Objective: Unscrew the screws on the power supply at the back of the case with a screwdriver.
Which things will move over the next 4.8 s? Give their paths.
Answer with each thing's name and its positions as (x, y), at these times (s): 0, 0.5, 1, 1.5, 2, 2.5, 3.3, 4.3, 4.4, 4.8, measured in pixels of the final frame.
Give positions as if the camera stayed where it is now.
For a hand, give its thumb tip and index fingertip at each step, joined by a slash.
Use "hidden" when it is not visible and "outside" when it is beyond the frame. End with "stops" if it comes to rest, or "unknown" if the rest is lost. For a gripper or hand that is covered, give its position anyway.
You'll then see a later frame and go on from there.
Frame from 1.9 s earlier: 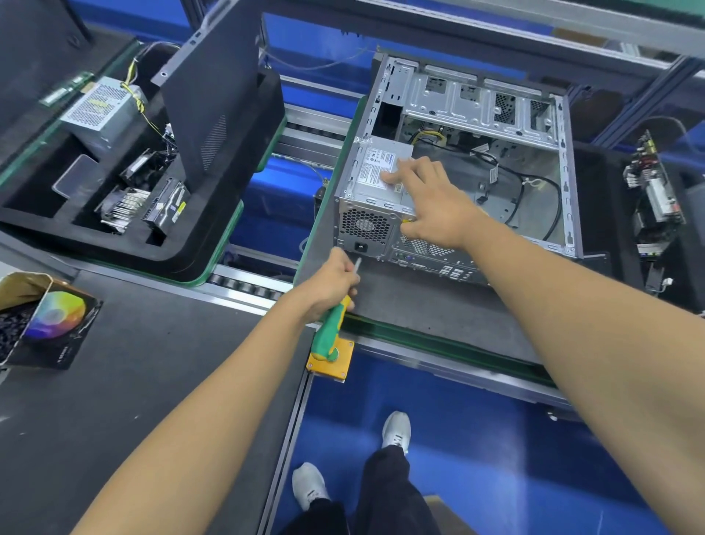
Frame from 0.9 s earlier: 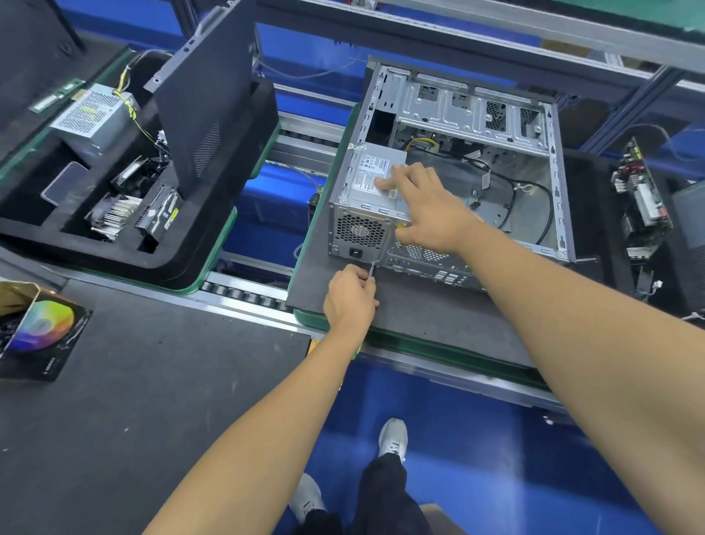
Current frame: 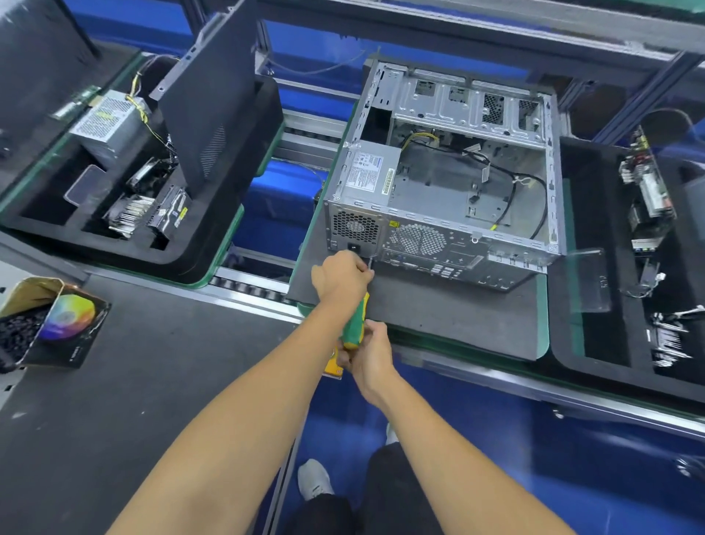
right hand: (363, 326)/(344, 333) (336, 320)/(334, 326) (344, 324)/(334, 325) (346, 322)/(336, 322) (346, 319)/(333, 321) (346, 321)/(330, 322) (337, 320)/(334, 323) stops

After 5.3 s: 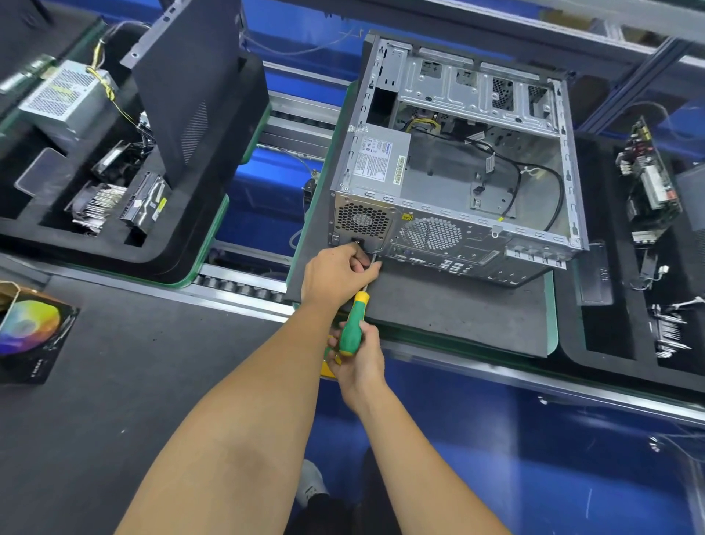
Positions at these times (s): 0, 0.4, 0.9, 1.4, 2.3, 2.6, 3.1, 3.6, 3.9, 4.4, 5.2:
green and yellow screwdriver: (359, 306) (356, 305) (356, 305) (355, 305) (362, 310) (364, 317) (375, 320) (400, 311) (412, 283) (416, 278) (419, 276)
left hand: (379, 262)/(363, 268) (376, 259)/(362, 267) (378, 261)/(363, 269) (379, 259)/(364, 268) (381, 260)/(364, 269) (379, 262)/(364, 266) (360, 250)/(357, 258) (323, 245)/(325, 251) (355, 264)/(336, 255) (357, 263)/(350, 269) (572, 166)/(582, 159)
right hand: (353, 323)/(338, 327) (355, 324)/(330, 329) (353, 325)/(331, 326) (353, 327)/(327, 332) (355, 327)/(341, 328) (358, 336)/(345, 338) (373, 344)/(362, 346) (414, 326)/(415, 341) (433, 299)/(440, 292) (455, 299)/(473, 279) (565, 157)/(549, 134)

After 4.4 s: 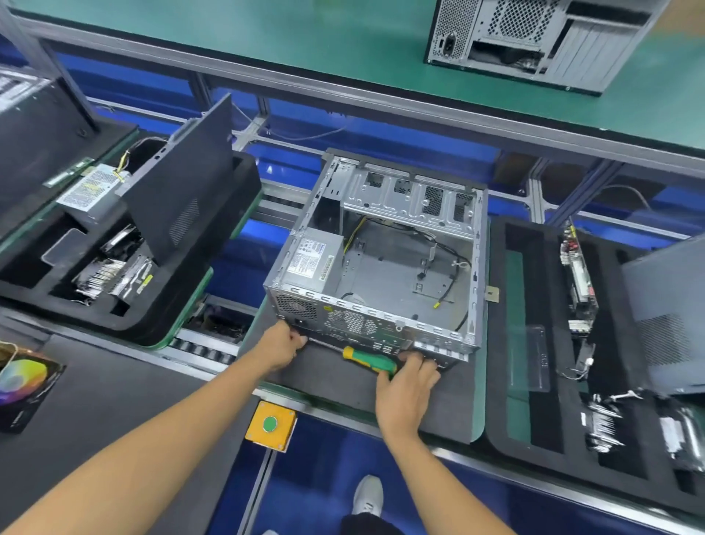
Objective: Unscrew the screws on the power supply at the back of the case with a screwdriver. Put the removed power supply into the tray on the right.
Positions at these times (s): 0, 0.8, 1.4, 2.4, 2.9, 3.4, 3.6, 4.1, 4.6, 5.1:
grey metal power supply: (308, 269) (308, 269) (308, 269) (308, 269) (308, 269) (321, 277) (321, 277) (324, 281) (329, 282) (321, 277)
left hand: (303, 339)/(295, 344) (446, 281)/(457, 274) (560, 303)/(572, 286) (450, 286)/(458, 288) (357, 238)/(351, 227) (342, 244)/(337, 242) (348, 243)/(340, 243) (361, 246)/(355, 251) (363, 254)/(369, 253) (361, 228)/(376, 225)
right hand: (384, 379)/(400, 362) (448, 270)/(432, 252) (540, 302)/(544, 288) (529, 324)/(522, 337) (473, 240)/(483, 239) (335, 320)/(342, 300) (342, 320)/(342, 302) (345, 319)/(345, 306) (346, 320)/(343, 297) (325, 295)/(324, 280)

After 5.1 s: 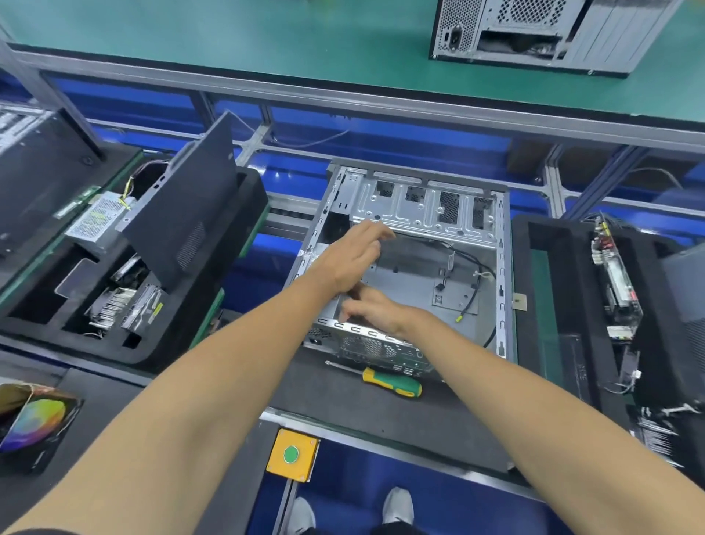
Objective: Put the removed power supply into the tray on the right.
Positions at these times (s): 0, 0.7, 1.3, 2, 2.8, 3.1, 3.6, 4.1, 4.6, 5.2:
grey metal power supply: (334, 300) (324, 274) (323, 265) (329, 267) (354, 268) (346, 262) (335, 254) (376, 214) (488, 176) (538, 154)
left hand: (373, 246)/(389, 241) (325, 234)/(327, 216) (344, 247)/(338, 203) (354, 250)/(331, 197) (349, 237)/(344, 210) (347, 241)/(345, 211) (328, 216)/(340, 209) (331, 228)/(346, 214) (383, 262)/(381, 216) (390, 194)/(388, 208)
right hand: (339, 320)/(337, 302) (328, 286)/(359, 251) (332, 285)/(361, 249) (340, 290)/(364, 254) (348, 269)/(384, 240) (327, 268)/(370, 242) (326, 264)/(368, 239) (385, 194)/(410, 184) (479, 154)/(460, 172) (544, 129)/(496, 132)

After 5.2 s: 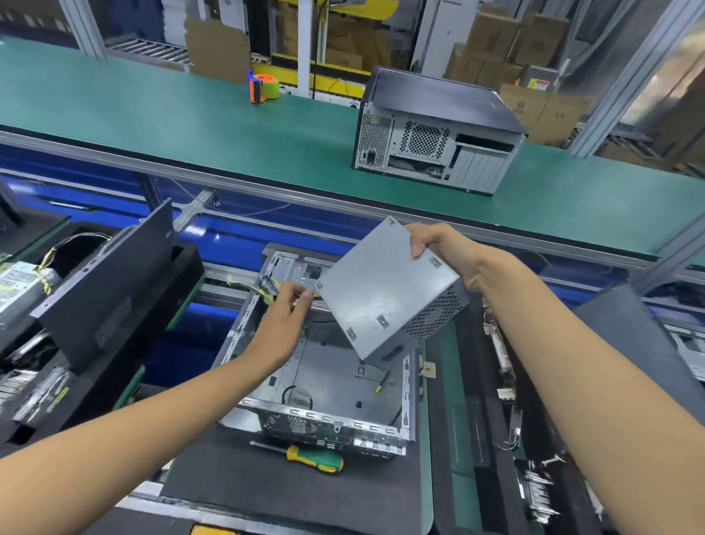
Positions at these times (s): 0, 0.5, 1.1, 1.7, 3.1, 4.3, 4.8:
grey metal power supply: (391, 292) (431, 292) (483, 325) (468, 326) (455, 340) (456, 343) (460, 348)
green motherboard: (497, 345) (497, 345) (497, 345) (497, 345) (529, 350) (535, 357) (535, 357)
left hand: (311, 290)/(310, 299) (339, 255)/(323, 248) (485, 282)/(498, 271) (491, 311)/(460, 298) (484, 319)/(444, 294) (486, 330)/(455, 307) (491, 353)/(456, 322)
right hand: (414, 256)/(386, 251) (451, 271)/(440, 236) (479, 321)/(511, 291) (456, 353)/(483, 322) (549, 361)/(534, 342) (468, 401)/(465, 391) (470, 412)/(461, 395)

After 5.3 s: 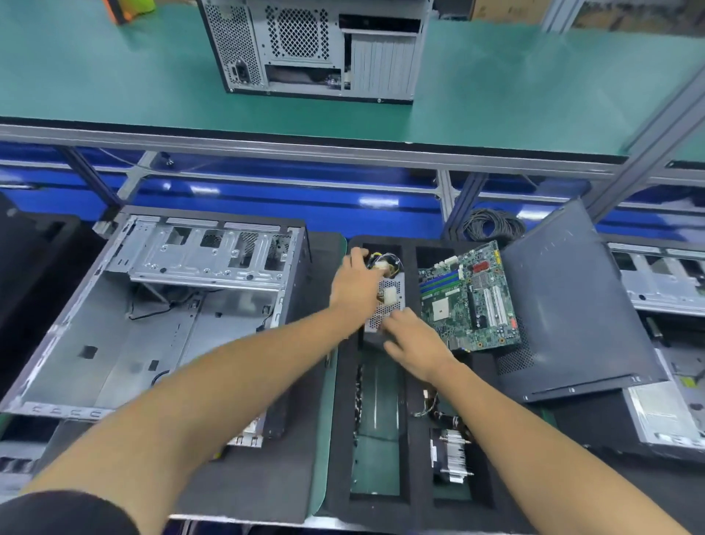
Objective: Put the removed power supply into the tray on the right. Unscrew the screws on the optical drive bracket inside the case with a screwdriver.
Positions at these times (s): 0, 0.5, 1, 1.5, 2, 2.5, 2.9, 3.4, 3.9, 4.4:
green and yellow screwdriver: (174, 450) (174, 450) (174, 450) (174, 450) (174, 450) (164, 464) (134, 496) (155, 508) stops
left hand: (365, 294)/(379, 272) (266, 311)/(272, 307) (244, 347)/(249, 337) (244, 349)/(247, 338) (164, 448)/(150, 439) (148, 467)/(163, 449) (77, 528)/(77, 501) outside outside outside
right hand: (388, 342)/(388, 337) (333, 346)/(326, 344) (335, 342)/(339, 344) (333, 371)/(343, 379) (312, 393)/(314, 398) (242, 490)/(252, 464) (137, 514)/(143, 510) (158, 527)/(166, 527) (150, 531)/(161, 527) (157, 531)/(167, 529)

